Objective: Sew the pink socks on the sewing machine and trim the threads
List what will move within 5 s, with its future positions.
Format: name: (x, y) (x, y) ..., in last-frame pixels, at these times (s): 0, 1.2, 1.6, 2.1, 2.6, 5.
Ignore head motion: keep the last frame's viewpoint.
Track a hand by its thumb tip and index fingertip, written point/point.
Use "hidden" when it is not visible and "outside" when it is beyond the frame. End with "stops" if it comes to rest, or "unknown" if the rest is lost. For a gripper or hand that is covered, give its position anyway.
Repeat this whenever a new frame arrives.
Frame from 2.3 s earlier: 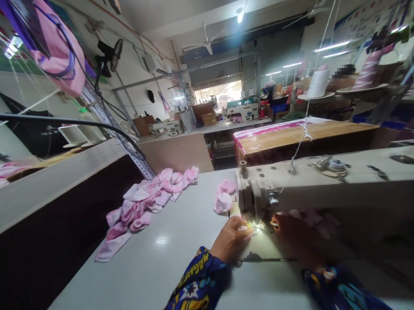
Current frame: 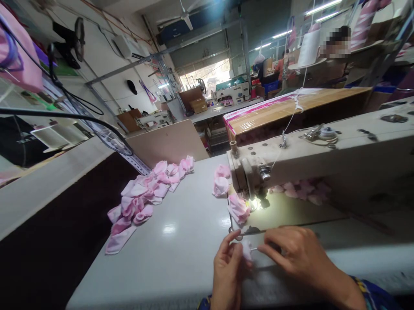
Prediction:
pink sock: (238, 208) (238, 208) (238, 208) (238, 208) (238, 208) (247, 204)
small pale pink fabric piece: (246, 250) (251, 249) (254, 250) (250, 251) (251, 254) (255, 257)
left hand: (244, 243)/(242, 232) (252, 250)/(252, 249) (254, 251)/(254, 251) (251, 251)/(246, 244) (251, 253)/(238, 238) (250, 207)/(250, 214)
right hand: (260, 243)/(270, 251) (263, 244)/(270, 251) (261, 245)/(270, 252) (263, 246)/(269, 251) (265, 248)/(270, 250) (254, 246)/(250, 230)

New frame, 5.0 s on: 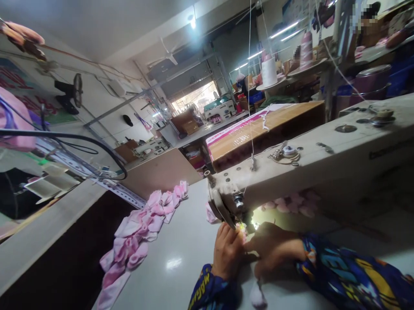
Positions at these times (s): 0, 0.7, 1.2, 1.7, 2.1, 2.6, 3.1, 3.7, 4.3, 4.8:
left hand: (242, 235)/(245, 242) (235, 232)/(242, 229) (236, 231)/(243, 229) (237, 232)/(244, 238) (239, 234)/(245, 239) (238, 235)/(244, 241) (239, 232)/(245, 236) stops
right hand: (254, 280)/(249, 260) (254, 222)/(259, 225) (253, 216)/(259, 223) (252, 219)/(261, 224) (256, 220)/(263, 222) (262, 222)/(267, 226) (256, 227)/(265, 232) (258, 222)/(264, 228) (254, 222)/(263, 229) (261, 222)/(265, 228)

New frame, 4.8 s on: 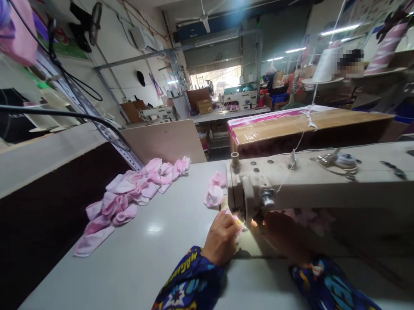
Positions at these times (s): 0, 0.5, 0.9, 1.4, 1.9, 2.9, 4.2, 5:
left hand: (234, 225)/(245, 232) (236, 228)/(247, 230) (236, 228)/(249, 230) (236, 226)/(244, 231) (238, 227)/(244, 235) (233, 223)/(241, 222) (237, 226)/(247, 233) (231, 231)/(242, 233)
right hand: (260, 221)/(263, 228) (254, 220)/(262, 229) (256, 219)/(263, 227) (259, 221)/(266, 229) (250, 227)/(259, 231) (253, 223)/(259, 228) (249, 228)/(258, 232) (253, 225)/(260, 230)

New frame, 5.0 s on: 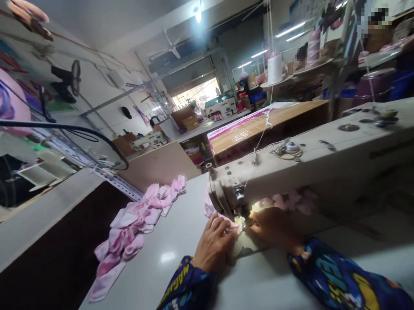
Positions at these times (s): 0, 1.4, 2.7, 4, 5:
left hand: (231, 234)/(240, 233) (229, 233)/(234, 237) (237, 227)/(242, 231) (242, 233)/(246, 232) (236, 231)/(243, 234)
right hand: (251, 223)/(258, 226) (248, 250)/(234, 240) (248, 258)/(241, 252) (252, 249)/(245, 245) (250, 248)/(240, 241)

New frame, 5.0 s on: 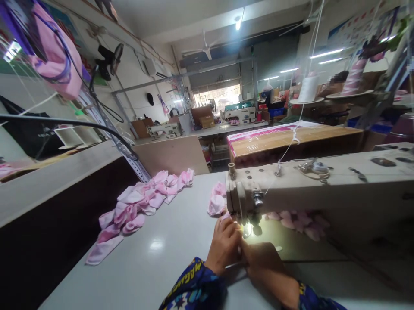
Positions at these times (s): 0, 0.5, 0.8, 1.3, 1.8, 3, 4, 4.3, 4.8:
pink sock: (230, 219) (228, 225) (231, 228) stops
small pale pink fabric piece: hidden hidden hidden (259, 259) (251, 276) (240, 277) (240, 287) (235, 283) (239, 286)
left hand: (238, 234)/(243, 239) (232, 244)/(235, 249) unknown

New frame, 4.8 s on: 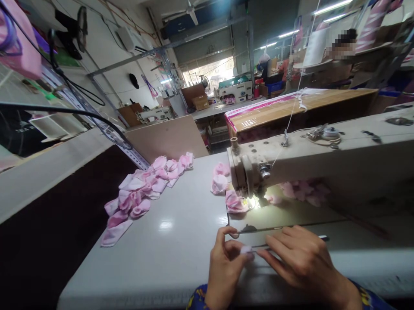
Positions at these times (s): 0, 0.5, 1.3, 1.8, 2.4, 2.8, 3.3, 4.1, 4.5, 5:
pink sock: (236, 203) (236, 203) (236, 203) (239, 206) (244, 202) (243, 200) (247, 199) (247, 200) (245, 202) (243, 202)
left hand: (252, 253)/(236, 235) (253, 253)/(237, 236) (236, 218)/(243, 218) (232, 206)/(236, 206) (239, 209)/(243, 212) (237, 204)/(243, 208) (241, 202)/(247, 202) (244, 204)/(249, 207) stops
right hand: (261, 247)/(273, 256) (262, 247)/(275, 259) (258, 238)/(246, 220) (253, 235)/(246, 223) (253, 234)/(246, 223) (256, 212)/(260, 215) (260, 197)/(261, 202) (256, 196)/(261, 201) (257, 199)/(261, 203) (258, 198)/(263, 205)

